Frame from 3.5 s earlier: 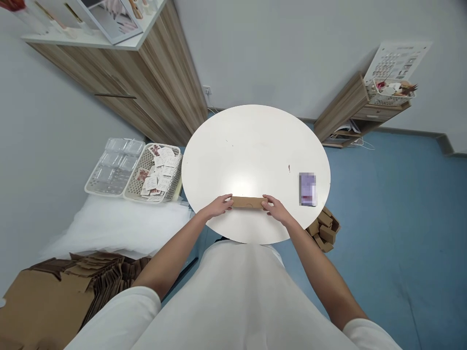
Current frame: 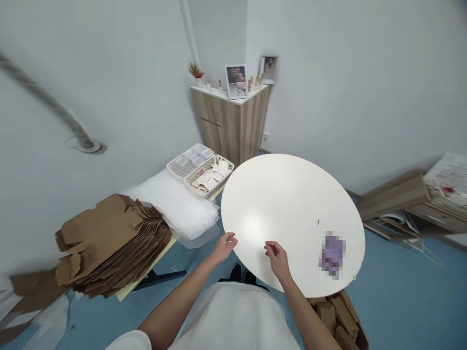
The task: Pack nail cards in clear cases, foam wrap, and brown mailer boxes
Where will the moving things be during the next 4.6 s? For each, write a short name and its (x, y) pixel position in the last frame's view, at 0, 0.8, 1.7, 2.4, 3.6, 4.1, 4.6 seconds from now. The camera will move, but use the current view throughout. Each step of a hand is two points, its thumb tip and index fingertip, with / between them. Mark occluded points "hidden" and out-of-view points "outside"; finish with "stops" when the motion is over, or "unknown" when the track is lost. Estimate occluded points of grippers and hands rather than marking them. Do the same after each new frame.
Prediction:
white card with green nails: hidden hidden (203, 181) (202, 179) (274, 248) (278, 242) (274, 231)
left hand: (238, 240)/(236, 235) (198, 213)/(198, 208) (200, 184)/(201, 182) (197, 181)/(199, 180) (269, 247)/(270, 244) (272, 238)/(271, 240) (267, 228)/(266, 230)
right hand: (269, 246)/(266, 245) (223, 209)/(224, 209) (205, 181)/(208, 181) (206, 179)/(208, 179) (278, 248)/(277, 241) (284, 239)/(282, 234) (284, 235)/(284, 231)

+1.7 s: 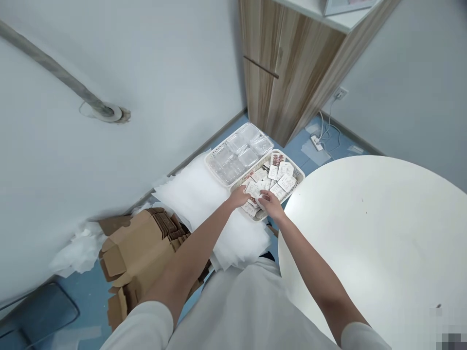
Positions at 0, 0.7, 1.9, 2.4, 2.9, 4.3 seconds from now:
white card with green nails: (253, 192) (258, 200) outside outside outside (314, 269)
left hand: (250, 196)/(250, 190) (250, 204)/(251, 198) outside outside outside/(372, 344) (307, 282)/(315, 260)
right hand: (259, 199)/(260, 192) (267, 208)/(266, 200) outside outside outside (320, 290)/(328, 268)

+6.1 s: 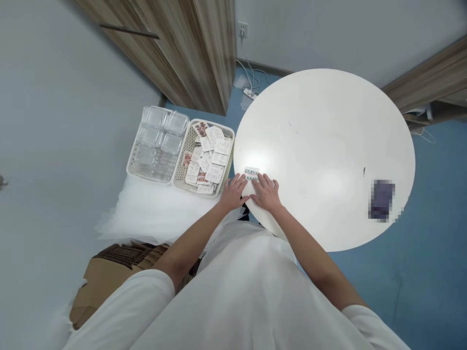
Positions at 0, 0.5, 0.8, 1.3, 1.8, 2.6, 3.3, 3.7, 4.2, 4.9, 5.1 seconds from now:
clear hinged plastic case: hidden hidden hidden hidden hidden hidden (163, 156) (151, 175) (203, 228) (310, 222) (334, 218)
left hand: (250, 196)/(249, 181) (251, 197)/(249, 183) (249, 203)/(244, 189) (229, 234)/(221, 218) (160, 236)/(155, 217) (167, 169)/(165, 163) (159, 164)/(162, 160) (149, 183)/(141, 174) (196, 229)/(189, 206) (300, 220)/(294, 211) (329, 225)/(326, 217)
right hand: (253, 195)/(253, 181) (253, 196)/(254, 182) (266, 200)/(265, 187) (252, 216)/(243, 207) (187, 205)/(181, 195) (179, 155)/(176, 147) (168, 158)/(170, 150) (158, 179)/(161, 164) (215, 230)/(217, 213) (327, 234)/(324, 220) (344, 227)/(343, 218)

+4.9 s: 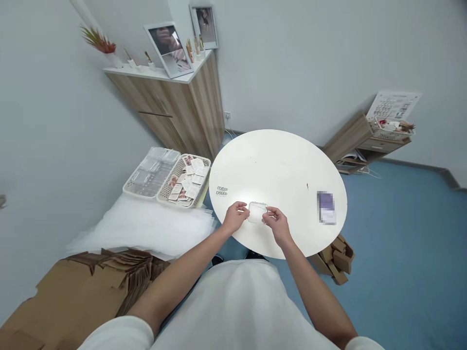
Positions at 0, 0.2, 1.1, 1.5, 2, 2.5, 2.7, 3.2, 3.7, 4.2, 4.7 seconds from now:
clear hinged plastic case: (257, 212) (275, 209) (278, 217) (280, 215) (281, 216) (280, 217) (280, 217) (277, 212) (274, 213) stops
left hand: (250, 211)/(247, 207) (272, 215)/(271, 211) (275, 231)/(273, 201) (280, 229)/(277, 204) (280, 228)/(279, 206) (279, 230)/(278, 207) (279, 230)/(278, 207) (272, 228)/(269, 212) (268, 223)/(268, 220) (266, 221)/(265, 215) (266, 225)/(263, 219)
right hand: (265, 215)/(267, 210) (281, 213)/(283, 209) (285, 215)/(286, 210) (286, 230)/(284, 211) (286, 229)/(285, 212) (285, 232)/(284, 215) (285, 232)/(284, 215) (291, 201)/(285, 209) (287, 213)/(284, 209) (278, 228)/(276, 220) (280, 232)/(281, 221)

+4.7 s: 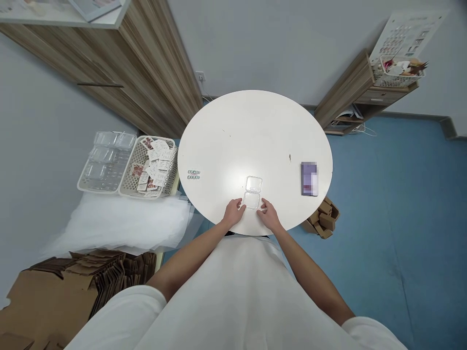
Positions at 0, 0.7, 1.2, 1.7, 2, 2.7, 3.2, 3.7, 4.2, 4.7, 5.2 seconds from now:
white card with green nails: (193, 174) (193, 174) (193, 174) (193, 174) (194, 176) (195, 175) (197, 178) (230, 193) (253, 198) stops
left hand: (244, 206)/(242, 199) (247, 204)/(250, 202) (235, 204)/(233, 197) (187, 183)/(186, 175) (192, 183)/(189, 169) (190, 182)/(191, 170) (193, 186)/(193, 171) (226, 202)/(226, 186) (247, 207)/(248, 192) stops
right hand: (258, 211)/(261, 199) (260, 207)/(260, 198) (263, 198)/(262, 191) (209, 182)/(211, 177) (200, 182)/(202, 170) (202, 181)/(204, 170) (204, 184)/(204, 171) (236, 201)/(237, 186) (259, 207)/(258, 192) stops

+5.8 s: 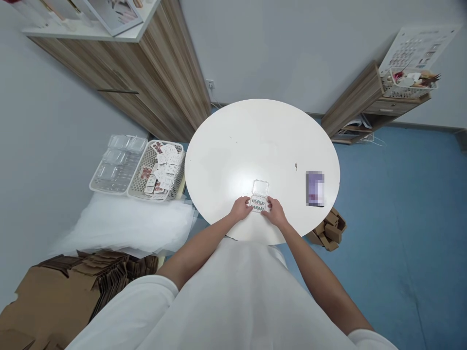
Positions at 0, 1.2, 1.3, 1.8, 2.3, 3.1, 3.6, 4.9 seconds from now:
white card with green nails: (258, 204) (259, 212) (260, 213) (259, 213) (260, 207) (260, 202) (251, 200) (199, 179)
clear hinged plastic case: (260, 196) (259, 205) (260, 205) (260, 206) (260, 207) (260, 203) (251, 200) (197, 178)
left hand: (251, 208)/(251, 201) (251, 211)/(249, 208) (251, 211)/(249, 208) (250, 210)/(250, 207) (248, 201)/(252, 203) (254, 208)/(255, 207) (244, 207)/(242, 195) (196, 186)/(193, 177)
right hand: (263, 212)/(267, 198) (272, 199)/(266, 199) (270, 200)/(266, 197) (271, 202)/(269, 198) (271, 202)/(267, 198) (267, 208)/(269, 201) (258, 206)/(265, 191) (201, 187)/(207, 173)

